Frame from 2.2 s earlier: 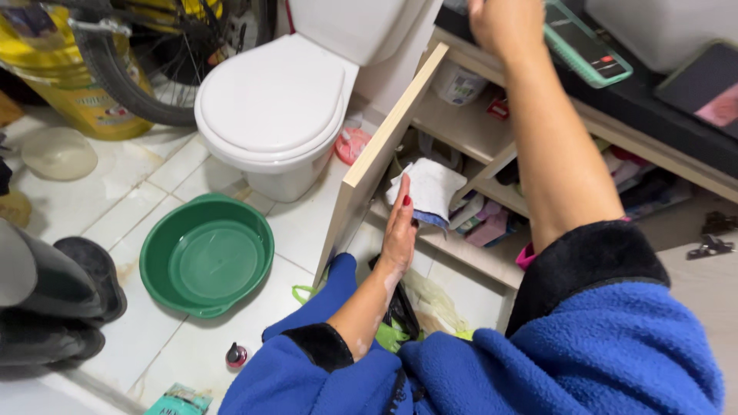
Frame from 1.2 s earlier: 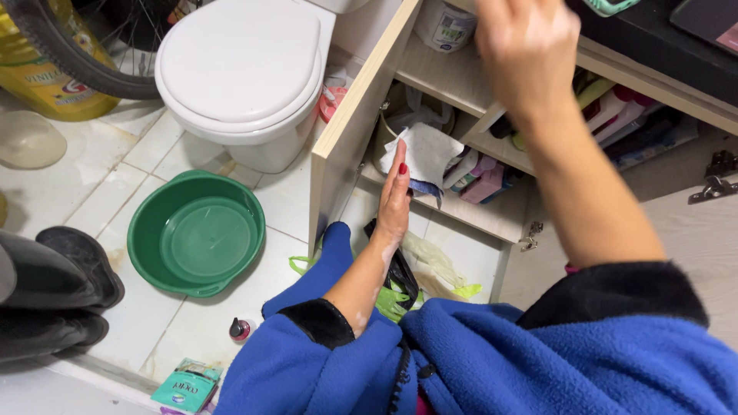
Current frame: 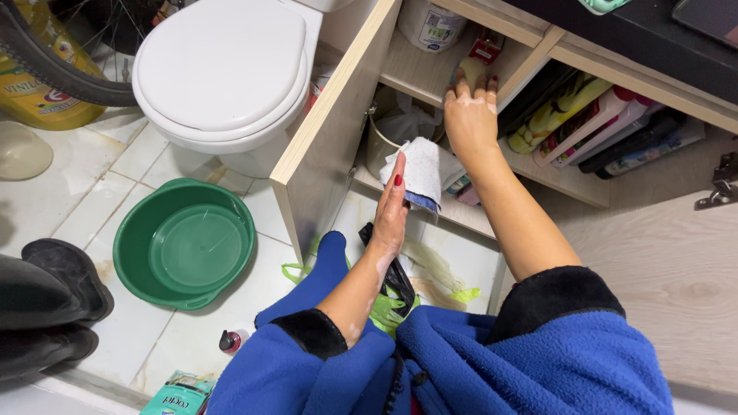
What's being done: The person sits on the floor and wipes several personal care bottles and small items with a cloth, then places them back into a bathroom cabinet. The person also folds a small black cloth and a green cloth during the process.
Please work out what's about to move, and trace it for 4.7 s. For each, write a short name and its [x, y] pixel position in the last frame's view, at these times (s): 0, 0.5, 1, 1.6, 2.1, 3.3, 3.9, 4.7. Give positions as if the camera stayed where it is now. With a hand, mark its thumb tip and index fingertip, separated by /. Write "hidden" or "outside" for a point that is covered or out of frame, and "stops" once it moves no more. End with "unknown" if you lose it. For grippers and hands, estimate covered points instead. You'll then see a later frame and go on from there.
white cloth with blue printed side: [419, 173] [420, 173] [430, 187] [297, 342] [226, 330] [277, 380] [566, 274] [546, 267]
cream and teal scrub brush: [470, 71] [475, 62] [475, 90] hidden hidden hidden hidden hidden
pink bottle with black pump: [231, 341] [231, 341] [231, 341] [231, 341] [231, 341] [219, 361] [507, 272] [485, 262]
left hand: [397, 179]/[403, 155] [397, 179]/[403, 153] [393, 194]/[407, 163] [224, 412]/[229, 311] [160, 350]/[154, 344] [221, 367]/[206, 332] [506, 318]/[501, 255] [476, 293]/[483, 239]
right hand: [456, 106]/[456, 91] [457, 95]/[449, 75] [434, 211]/[462, 169] [317, 339]/[296, 292] [223, 314]/[217, 297] [291, 381]/[288, 357] [522, 283]/[529, 261] [502, 274]/[507, 250]

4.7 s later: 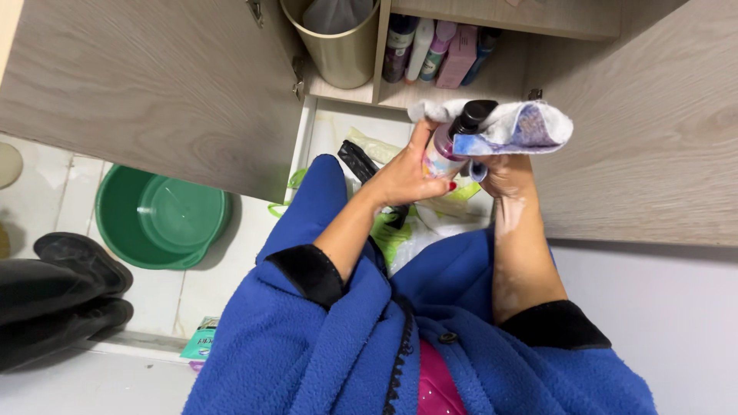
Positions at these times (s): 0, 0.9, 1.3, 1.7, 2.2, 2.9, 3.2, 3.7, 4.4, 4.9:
white cloth with blue printed side: [513, 128] [462, 141] [478, 122] [485, 131] [512, 119] [520, 117] [507, 119] [507, 112] [449, 130] [471, 125]
pink bottle with black pump: [450, 145] [420, 113] [437, 122] [413, 115] [442, 145] [461, 154] [452, 135] [458, 138] [420, 101] [429, 132]
left hand: [442, 185]/[439, 119] [408, 129]/[413, 94] [447, 153]/[424, 100] [426, 136]/[402, 93] [450, 172]/[433, 114] [441, 178]/[457, 170] [454, 168]/[438, 134] [432, 137]/[428, 116] [400, 122]/[401, 87] [456, 159]/[434, 109]
right hand: [461, 154]/[463, 124] [433, 147]/[432, 134] [449, 128]/[437, 112] [472, 137]/[454, 118] [485, 122]/[500, 102] [510, 133]/[483, 117] [488, 127]/[466, 118] [482, 124]/[482, 102] [418, 150]/[429, 128] [451, 136]/[426, 130]

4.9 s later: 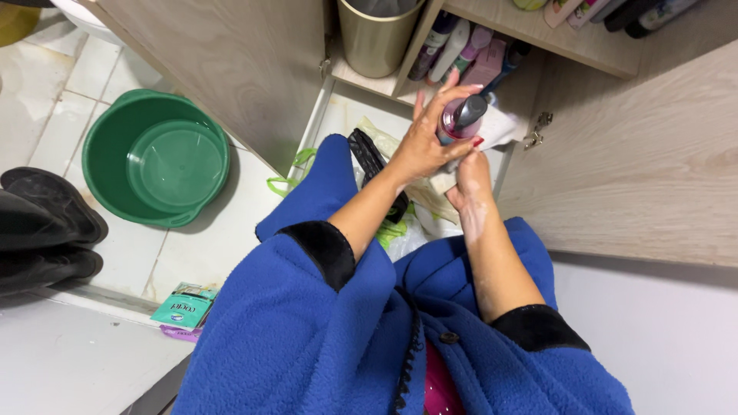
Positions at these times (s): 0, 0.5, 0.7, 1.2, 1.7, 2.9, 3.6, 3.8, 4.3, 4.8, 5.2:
white cloth with blue printed side: [494, 124] [527, 130] [503, 133] [525, 126] [511, 133] [500, 121] [484, 138] [484, 138] [494, 127] [474, 128] [465, 139]
pink bottle with black pump: [459, 120] [453, 118] [452, 117] [457, 130] [460, 129] [451, 120] [450, 116] [449, 112] [449, 118] [443, 99] [432, 110]
left hand: [480, 150]/[472, 97] [454, 137]/[456, 96] [455, 131]/[457, 91] [443, 142]/[462, 107] [466, 162]/[470, 115] [459, 147]/[456, 87] [462, 136]/[451, 86] [461, 135]/[452, 86] [444, 113]/[451, 83] [424, 89]/[441, 81] [407, 82]/[446, 96]
right hand: [473, 131]/[449, 123] [544, 136]/[515, 115] [475, 144]/[479, 122] [501, 118]/[502, 105] [468, 152]/[480, 114] [479, 123]/[461, 109] [455, 137]/[445, 126] [457, 137]/[445, 123] [470, 131]/[463, 115] [438, 144]/[452, 121] [435, 163]/[447, 140]

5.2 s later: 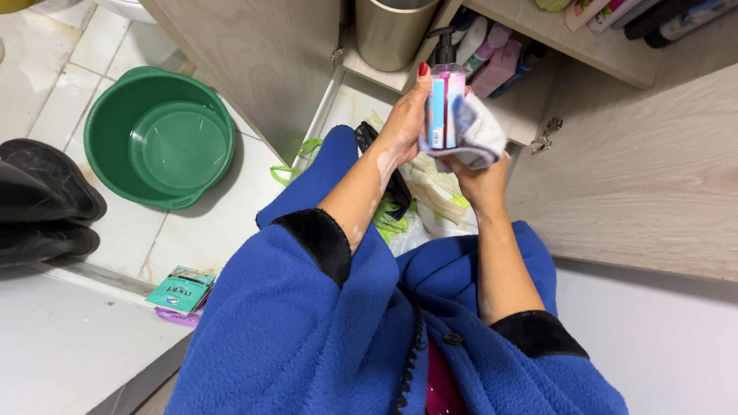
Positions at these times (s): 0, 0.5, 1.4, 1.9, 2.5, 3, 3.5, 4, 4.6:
white cloth with blue printed side: [475, 134] [488, 123] [460, 85] [464, 92] [446, 98] [447, 98] [447, 99] [449, 99] [458, 106]
pink bottle with black pump: [444, 101] [453, 109] [488, 112] [533, 60] [528, 72] [527, 73] stops
left hand: [420, 71]/[458, 89] [467, 124]/[458, 80] [484, 135]/[463, 84] [480, 130]/[468, 86] [460, 132]/[451, 94] [456, 131]/[453, 94] [455, 133]/[453, 94] [459, 131]/[456, 94] [448, 109]/[450, 76]
right hand: [444, 156]/[457, 133] [471, 142]/[513, 110] [504, 109]/[517, 93] [547, 63]/[556, 48] [546, 72]/[554, 60] [534, 79]/[546, 66] [526, 82]/[543, 67] [520, 99]/[547, 80] [483, 108]/[488, 79]

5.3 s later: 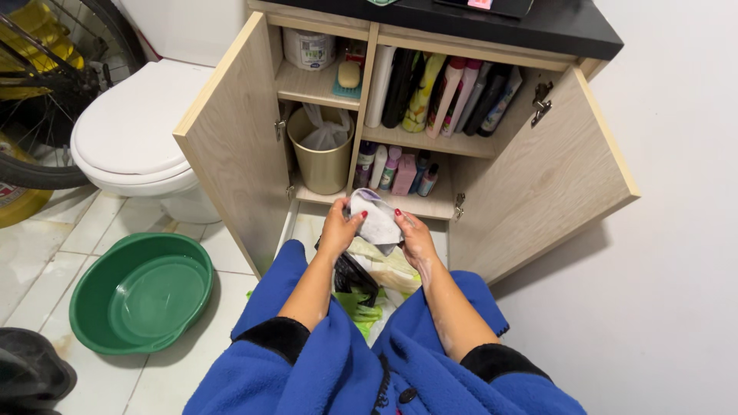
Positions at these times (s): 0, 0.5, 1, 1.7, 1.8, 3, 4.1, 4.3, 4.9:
white cloth with blue printed side: [375, 218] [383, 223] [377, 207] [361, 228] [368, 231] [378, 223] [384, 227] [385, 225] [379, 232]
left hand: [363, 215]/[353, 202] [353, 205]/[345, 195] [337, 203]/[339, 200] [344, 204]/[350, 202] [347, 204]/[351, 203] [323, 209]/[321, 198] [341, 214]/[338, 208] [341, 231]/[334, 210] [336, 245]/[342, 221]
right hand: [397, 213]/[389, 210] [422, 205]/[421, 201] [427, 211]/[429, 202] [368, 252]/[386, 202] [387, 242]/[394, 203] [420, 217]/[408, 206] [416, 219]/[424, 192] [418, 213]/[428, 184] [419, 214]/[424, 193]

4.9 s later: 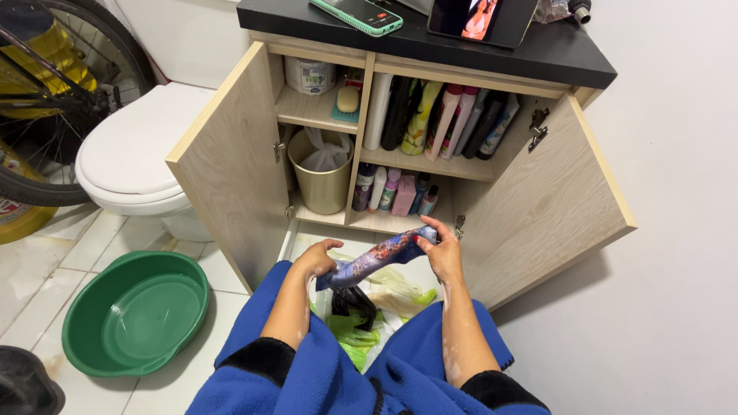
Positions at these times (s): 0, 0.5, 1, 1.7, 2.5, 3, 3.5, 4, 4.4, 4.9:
white cloth with blue printed side: [376, 257] [372, 248] [376, 244] [374, 239] [334, 232] [189, 302] [180, 337] [220, 290] [215, 296] [224, 286]
teal packet: outside outside outside outside outside outside outside outside outside [118, 362]
left hand: [333, 269]/[340, 244] [319, 254]/[323, 231] [328, 248]/[327, 237] [346, 227]/[342, 222] [294, 258]/[302, 233] [60, 393]/[66, 399] outside outside outside [94, 383]/[97, 383]
right hand: [415, 239]/[420, 218] [411, 247]/[417, 220] [418, 245]/[423, 233] [403, 233]/[407, 224] [350, 233]/[339, 217] [204, 293]/[197, 274] [193, 323]/[183, 309] [229, 282]/[225, 269] [227, 290]/[221, 275] [243, 282]/[234, 260]

